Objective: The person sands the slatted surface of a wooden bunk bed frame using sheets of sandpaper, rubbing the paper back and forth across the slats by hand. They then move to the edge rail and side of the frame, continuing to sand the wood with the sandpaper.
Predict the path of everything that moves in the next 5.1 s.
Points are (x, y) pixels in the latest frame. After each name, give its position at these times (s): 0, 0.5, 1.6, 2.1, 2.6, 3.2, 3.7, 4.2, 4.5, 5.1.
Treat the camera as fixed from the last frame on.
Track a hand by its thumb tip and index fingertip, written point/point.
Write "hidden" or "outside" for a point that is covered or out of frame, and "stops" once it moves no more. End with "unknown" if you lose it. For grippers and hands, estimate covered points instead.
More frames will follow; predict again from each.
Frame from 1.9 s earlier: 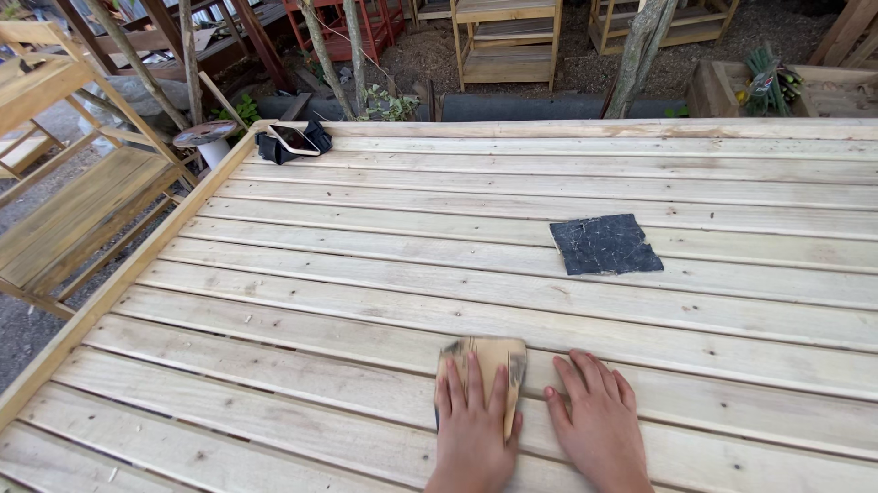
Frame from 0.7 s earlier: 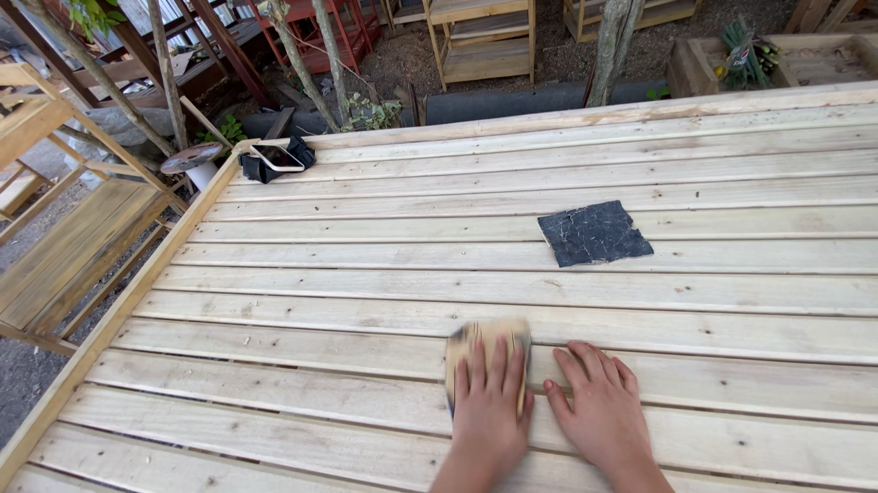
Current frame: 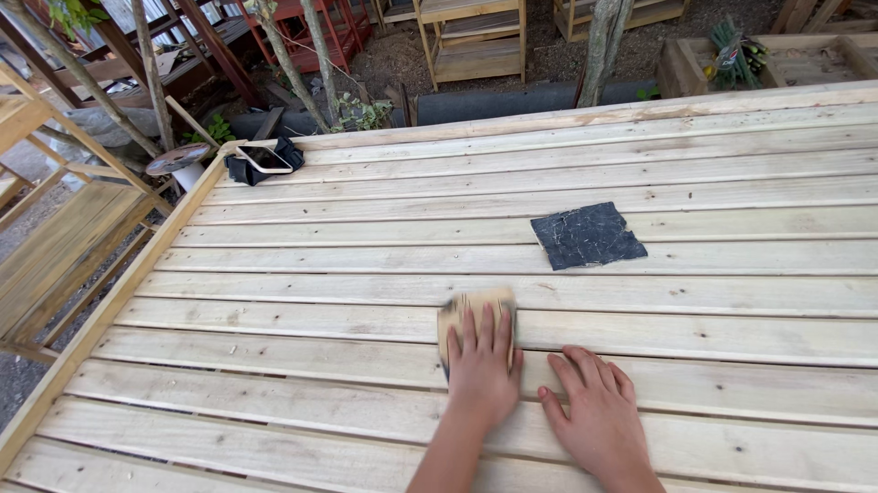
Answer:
large tan-backed sandpaper sheet: (477, 331) (464, 281) (503, 419) (516, 269) (527, 360) (551, 453) (554, 296) (576, 341) (589, 311) (618, 281)
left hand: (517, 355)/(500, 315) (501, 289)/(484, 261) (547, 435)/(536, 392) (559, 278)/(545, 248) (568, 394)/(555, 348) (603, 486)/(591, 434) (599, 318)/(584, 278) (623, 369)/(608, 327) (640, 334)/(621, 294) (674, 305)/(650, 268)
right hand: (544, 391)/(554, 354) (545, 393)/(553, 355) (565, 383)/(576, 352) (602, 374)/(620, 337) (600, 374)/(615, 343) (602, 368)/(621, 340) (599, 362)/(611, 336) (685, 420)/(697, 378) (673, 384)/(683, 348) (675, 370)/(686, 341)

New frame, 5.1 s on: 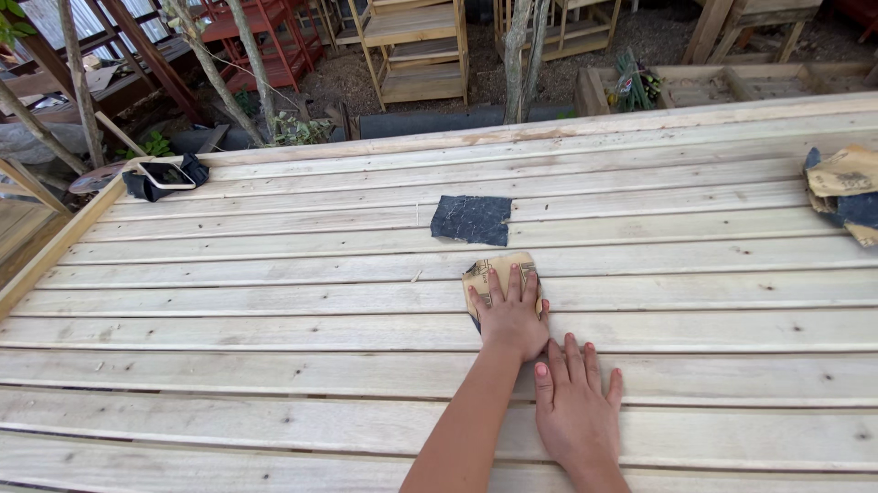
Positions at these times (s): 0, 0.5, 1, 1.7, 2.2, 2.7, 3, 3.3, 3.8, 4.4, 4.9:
large tan-backed sandpaper sheet: (502, 289) (491, 406) (489, 392) (456, 352) (452, 308) (414, 452) (414, 299) (401, 410) (382, 297) (368, 335) (345, 461)
left hand: (546, 308)/(531, 277) (537, 441)/(526, 388) (533, 432)/(521, 384) (495, 375)/(488, 336) (486, 324)/(481, 292) (461, 470)/(452, 424) (450, 307)/(444, 277) (439, 441)/(435, 393) (418, 306)/(415, 277) (399, 357)/(398, 324) (391, 486)/(387, 440)
right hand: (541, 368)/(558, 342) (554, 367)/(566, 339) (550, 360)/(565, 337) (554, 357)/(569, 336) (560, 366)/(574, 346) (492, 396)/(515, 359) (469, 383)/(490, 350) (471, 373)/(490, 338) (475, 368)/(493, 335) stops

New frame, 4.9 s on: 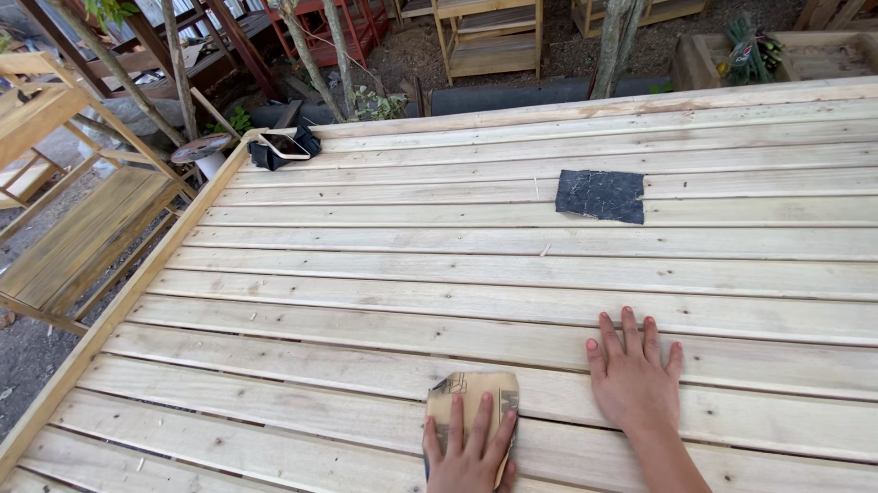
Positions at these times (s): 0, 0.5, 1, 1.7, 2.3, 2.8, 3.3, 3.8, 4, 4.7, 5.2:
large tan-backed sandpaper sheet: (471, 422) (489, 287) (508, 325) (625, 440) outside outside outside outside outside outside outside
left hand: (515, 451)/(513, 407) (528, 312)/(520, 281) (544, 351)/(539, 316) outside/(657, 475) outside/(476, 456) outside/(478, 454) outside/(484, 454) outside/(471, 444) outside/(457, 449) outside/(420, 455) outside/(366, 470)
right hand: (593, 342)/(606, 312) (594, 342)/(610, 312) (588, 341)/(601, 316) outside/(604, 434) outside outside/(681, 468) outside outside outside outside/(651, 485) outside

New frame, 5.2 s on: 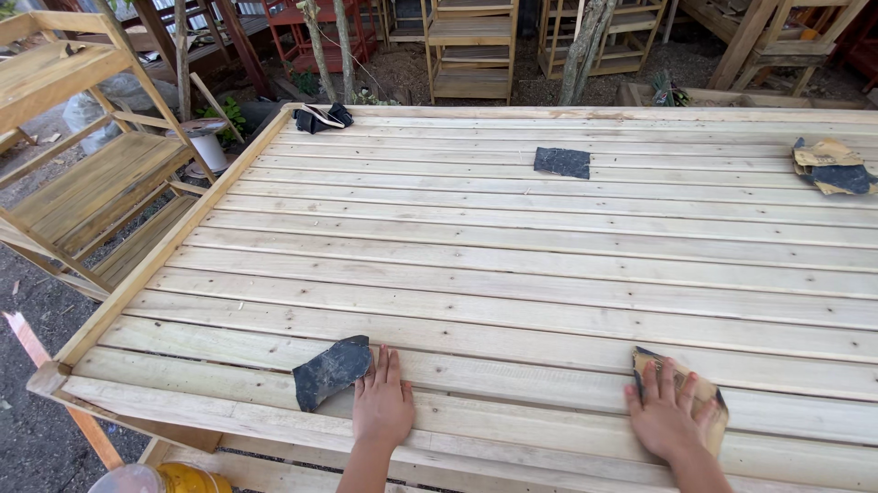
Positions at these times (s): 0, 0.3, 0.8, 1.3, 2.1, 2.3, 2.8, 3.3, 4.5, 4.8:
large tan-backed sandpaper sheet: (680, 398) (483, 383) (553, 425) (642, 478) (473, 443) (649, 481) (469, 443) (595, 470) (680, 482) (504, 448)
narrow black sandpaper piece with tan back: (332, 373) (332, 373) (332, 373) (332, 373) (332, 373) (332, 373) (332, 373) (332, 373) (375, 370) (422, 380)
left hand: (407, 382)/(391, 348) (409, 378)/(398, 348) (413, 382)/(408, 351) (428, 383)/(425, 356) (415, 380)/(412, 363) (415, 383)/(413, 367) (411, 380)/(411, 368) (414, 381)/(410, 367) (417, 363)/(414, 361) (464, 382)/(459, 379)
right hand: (622, 379)/(651, 358) (446, 392)/(450, 358) (520, 424)/(527, 385) (618, 478)/(632, 422) (453, 455)/(452, 420) (620, 478)/(613, 441) (446, 452)/(447, 423) (561, 473)/(563, 439) (651, 481)/(648, 439) (478, 451)/(480, 419)

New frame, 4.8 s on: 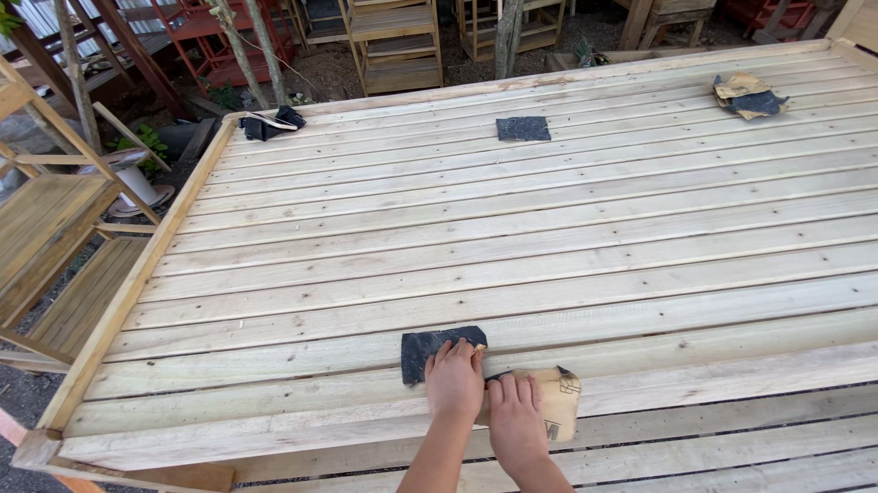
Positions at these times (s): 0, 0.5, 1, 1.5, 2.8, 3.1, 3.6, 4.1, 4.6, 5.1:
large tan-backed sandpaper sheet: (528, 401) (613, 395) (710, 382) (461, 346) (398, 341) stops
narrow black sandpaper piece with tan back: (442, 353) (427, 346) (427, 345) (383, 313) (588, 409) (629, 405) (571, 402) (583, 417) (538, 406) (538, 422)
left hand: (478, 349)/(470, 349) (448, 362)/(442, 344) (447, 355)/(442, 337) (386, 322)/(387, 310) (456, 365)/(442, 341) (453, 368)/(438, 343) (451, 368)/(437, 336) (459, 365)/(446, 336) (460, 368)/(447, 338) (461, 373)/(451, 342)
right hand: (503, 412)/(498, 382) (577, 409)/(576, 376) (686, 388)/(664, 352) (436, 391)/(456, 312) (572, 406)/(571, 362) (621, 408)/(611, 357) (563, 403)/(548, 349) (563, 412)/(560, 364) (518, 413)/(514, 368) (516, 422)/(486, 374)

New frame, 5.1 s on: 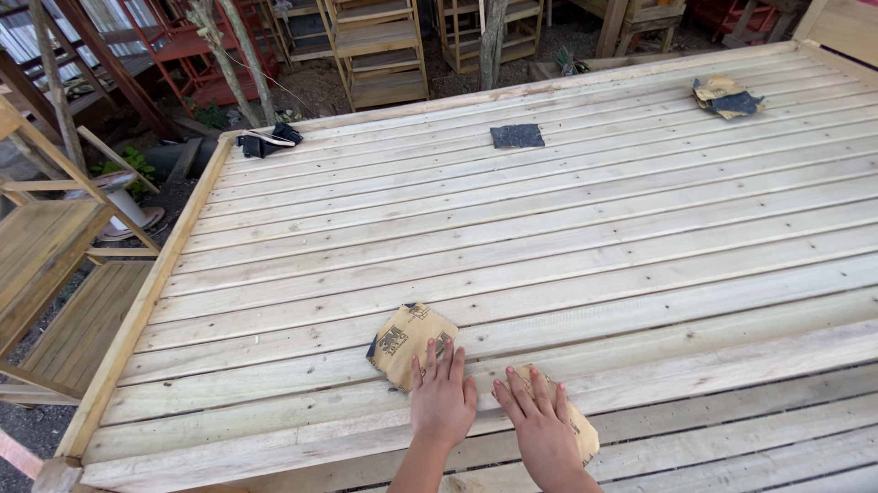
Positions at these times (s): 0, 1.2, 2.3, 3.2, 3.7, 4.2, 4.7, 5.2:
narrow black sandpaper piece with tan back: (551, 418) (538, 401) (566, 417) (604, 407) (578, 409) (530, 423) (536, 431) (606, 413)
left hand: (471, 376)/(458, 346) (465, 385)/(453, 354) (474, 386)/(464, 349) (469, 382)/(457, 348) (468, 384)/(457, 347) (469, 386)/(459, 349) (470, 387)/(461, 352) (492, 386)/(481, 353)
right hand: (527, 421)/(495, 376) (520, 417)/(504, 374) (546, 418)/(528, 368) (592, 409)/(574, 362) (558, 414)/(545, 366) (514, 424)/(497, 372) (527, 427)/(519, 378) (595, 405)/(617, 360)

